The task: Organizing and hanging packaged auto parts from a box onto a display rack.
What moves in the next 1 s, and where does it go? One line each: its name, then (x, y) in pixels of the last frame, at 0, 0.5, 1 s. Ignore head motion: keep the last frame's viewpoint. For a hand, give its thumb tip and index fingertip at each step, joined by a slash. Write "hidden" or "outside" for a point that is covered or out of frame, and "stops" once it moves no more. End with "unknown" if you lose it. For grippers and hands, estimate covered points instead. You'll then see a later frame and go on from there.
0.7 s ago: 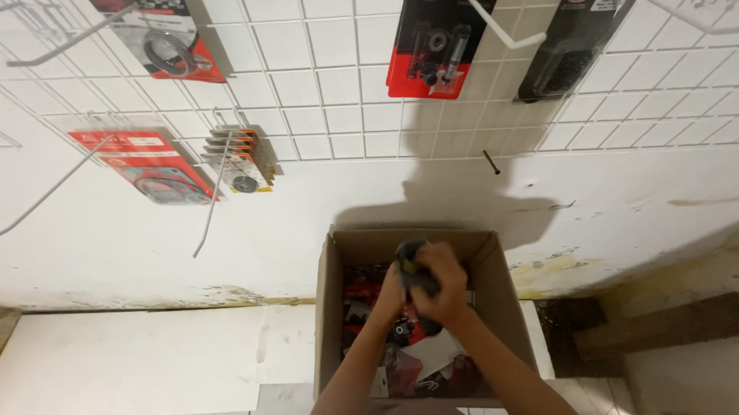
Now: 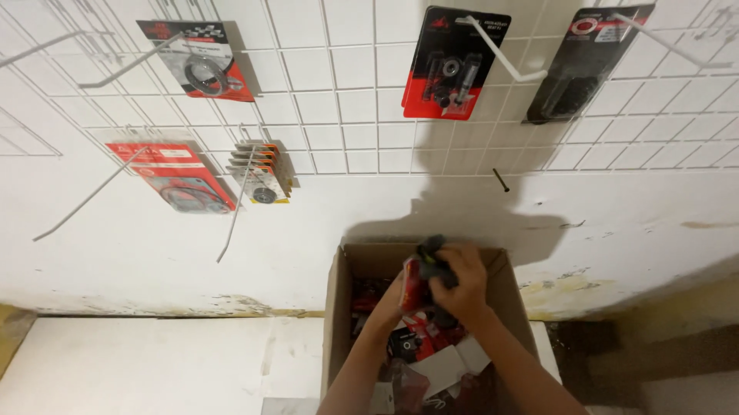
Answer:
dark gray cleaning cloth: (436, 265) (414, 272) (429, 264)
right hand: (429, 276)/(432, 259) (414, 295)/(413, 275) (433, 286)/(431, 264)

